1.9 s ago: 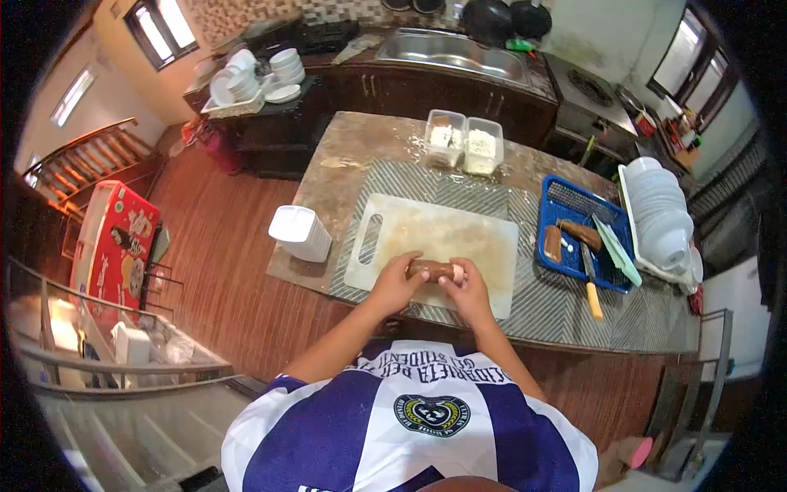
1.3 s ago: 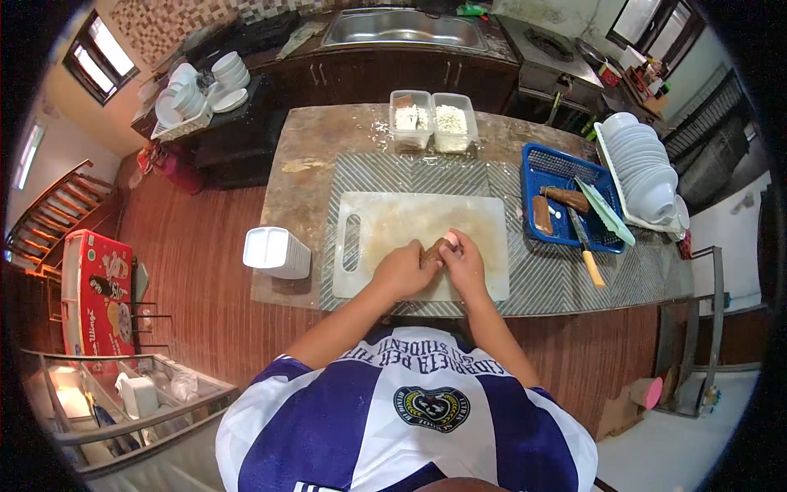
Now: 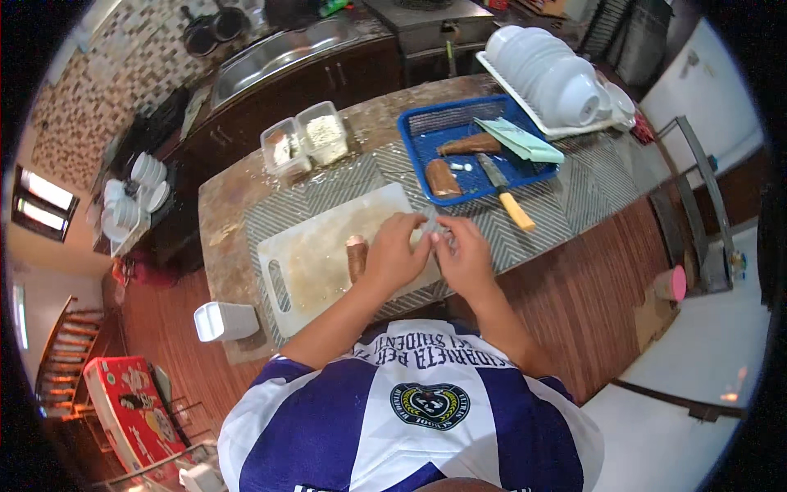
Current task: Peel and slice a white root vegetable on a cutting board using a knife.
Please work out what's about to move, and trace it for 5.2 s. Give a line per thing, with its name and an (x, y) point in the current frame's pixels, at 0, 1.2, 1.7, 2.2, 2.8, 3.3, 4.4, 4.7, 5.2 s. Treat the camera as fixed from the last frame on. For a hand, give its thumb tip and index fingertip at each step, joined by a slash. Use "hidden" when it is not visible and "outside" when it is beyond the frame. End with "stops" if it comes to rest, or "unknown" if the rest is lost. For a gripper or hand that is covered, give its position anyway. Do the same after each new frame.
kitchen knife with yellow handle: (502, 189) (491, 204) (382, 243) (385, 254) (375, 258) (386, 276) (385, 278) (380, 274) (372, 270)
left hand: (426, 235)/(418, 218) (417, 238)/(408, 239) (359, 259)/(340, 256) (361, 252)/(349, 243) (369, 249)/(358, 241) stops
right hand: (435, 237)/(438, 220) (516, 241)/(519, 235) (422, 261)/(408, 263) (402, 277)/(400, 267) (401, 284)/(393, 249) (418, 306)/(406, 270) (414, 309)/(401, 264) (409, 306)/(398, 263) (403, 301)/(392, 261)

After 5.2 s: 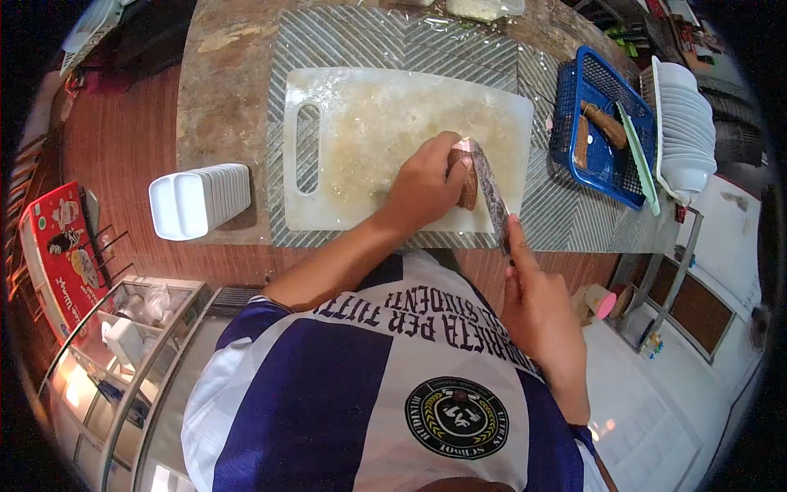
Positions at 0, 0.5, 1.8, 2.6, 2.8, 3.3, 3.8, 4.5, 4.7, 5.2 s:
kitchen knife with yellow handle: (500, 224) (498, 229) (492, 266) (485, 279) (484, 281) (480, 284) (488, 285) (502, 191) (493, 193) (486, 192)
left hand: (462, 161)/(457, 144) (462, 162)/(456, 144) (463, 159)/(455, 145) (463, 157)/(450, 140) (463, 157)/(451, 143) (463, 156)/(450, 139) (459, 154)/(449, 136) (457, 164)/(445, 135) stops
right hand: (510, 276)/(516, 217) (510, 289)/(513, 230) (503, 330)/(509, 269) (490, 338)/(500, 283) (487, 338)/(498, 284) (482, 341)/(496, 287) (489, 344)/(501, 295) (495, 212)/(502, 202) (489, 211)/(494, 200) (486, 207)/(491, 187)

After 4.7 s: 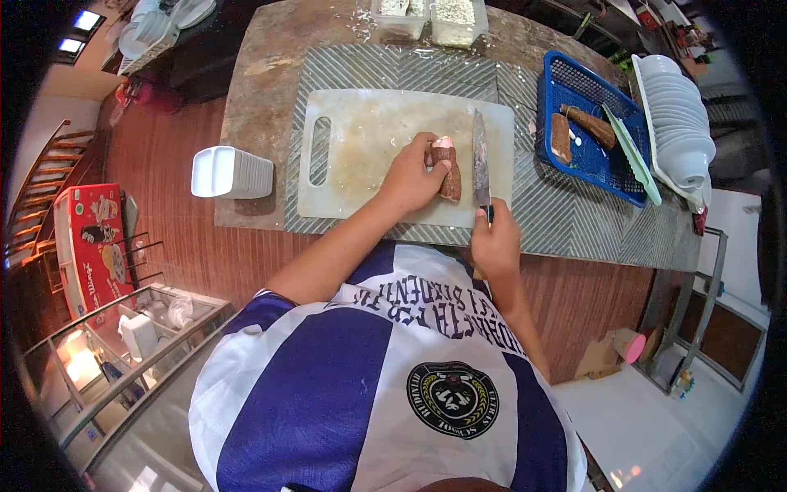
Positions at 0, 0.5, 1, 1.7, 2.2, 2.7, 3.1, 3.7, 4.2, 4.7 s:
kitchen knife with yellow handle: (483, 193) (476, 192) (488, 209) (478, 210) (475, 210) (471, 209) (467, 212) stops
right hand: (480, 210)/(486, 201) (477, 205)/(482, 188) (494, 223)/(497, 193) (486, 240)/(492, 197) (477, 243)/(488, 195) (470, 246)/(486, 197) (471, 244)/(482, 197) (472, 239)/(482, 197) stops

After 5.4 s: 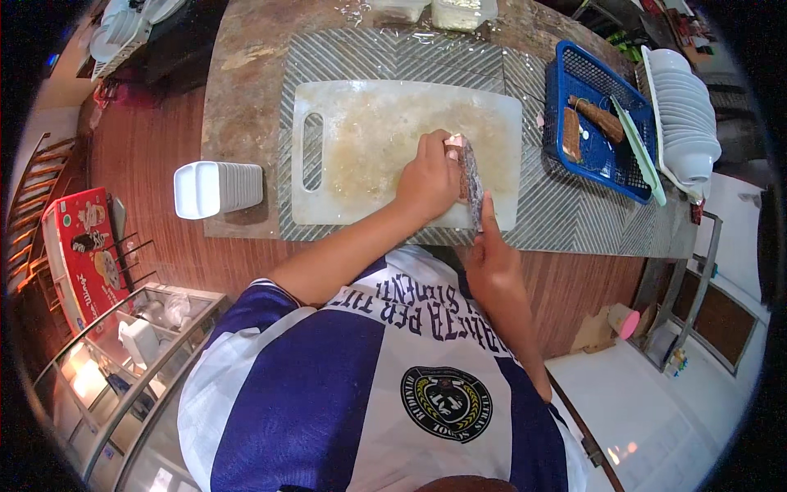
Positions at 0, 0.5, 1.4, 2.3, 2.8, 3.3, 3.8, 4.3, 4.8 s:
kitchen knife with yellow handle: (477, 214) (481, 214) (478, 213) (475, 216) (478, 216) (486, 232) (500, 238) (497, 240) (480, 236)
right hand: (477, 243)/(490, 194) (486, 242)/(492, 188) (483, 240)/(491, 189) (479, 236)/(491, 188) (479, 243)/(491, 191) (493, 262)/(495, 208) (501, 264)/(500, 215) (496, 262)/(496, 215) (481, 265)/(488, 217)

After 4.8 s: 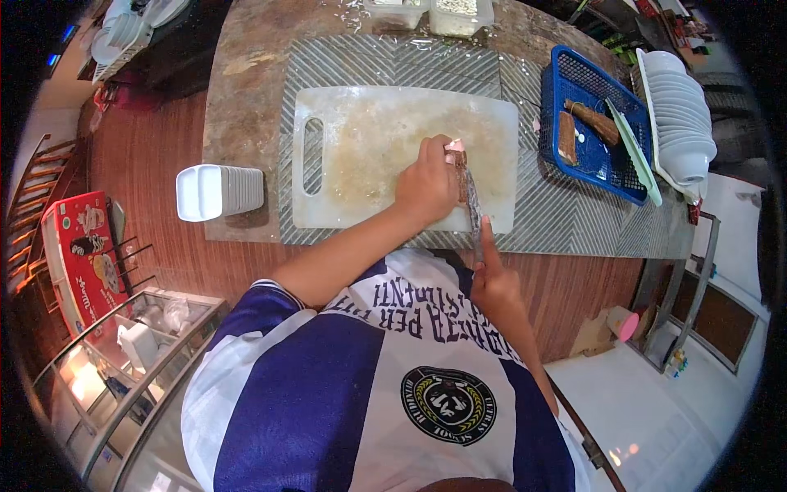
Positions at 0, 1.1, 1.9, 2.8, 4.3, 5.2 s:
kitchen knife with yellow handle: (477, 239) (475, 245) (480, 226) (486, 221) (499, 209) (486, 168)
right hand: (479, 268)/(485, 220) (466, 268)/(477, 225) (485, 244)/(489, 194) (488, 238)/(489, 192) (490, 216)/(495, 184) (483, 163)/(489, 147)

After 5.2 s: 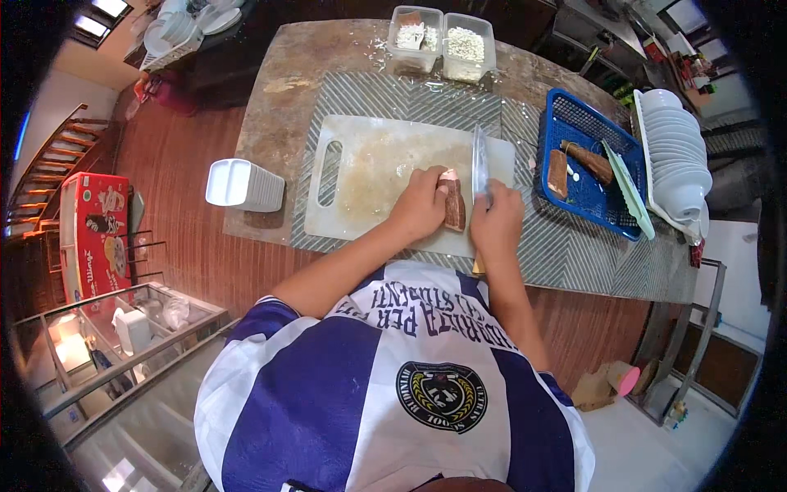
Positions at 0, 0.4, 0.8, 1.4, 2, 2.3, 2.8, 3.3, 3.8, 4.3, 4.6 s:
brown cassava piece with pinkish tip: (454, 200) (446, 198) (429, 189) (431, 193) (425, 192) (422, 194) (429, 194) (431, 192) (430, 186) (434, 181) (435, 181)
kitchen knife with yellow handle: (481, 197) (472, 180) stops
left hand: (442, 189)/(442, 171) (436, 191)/(429, 176) (419, 193)/(419, 172) (421, 200)/(420, 184) (419, 201)/(415, 186) (413, 204)/(414, 184) (416, 204)/(419, 184) (418, 204)/(418, 182) (421, 202)/(423, 178) (422, 193)/(424, 170) (424, 194)/(426, 169)
right hand: (481, 196)/(488, 182) (444, 217)/(455, 191) (439, 208)/(438, 186) (442, 203)/(442, 188) (431, 199)/(438, 185) (436, 199)/(435, 188) (442, 201)/(438, 193) (443, 207)/(442, 196) (445, 199)/(442, 190) stops

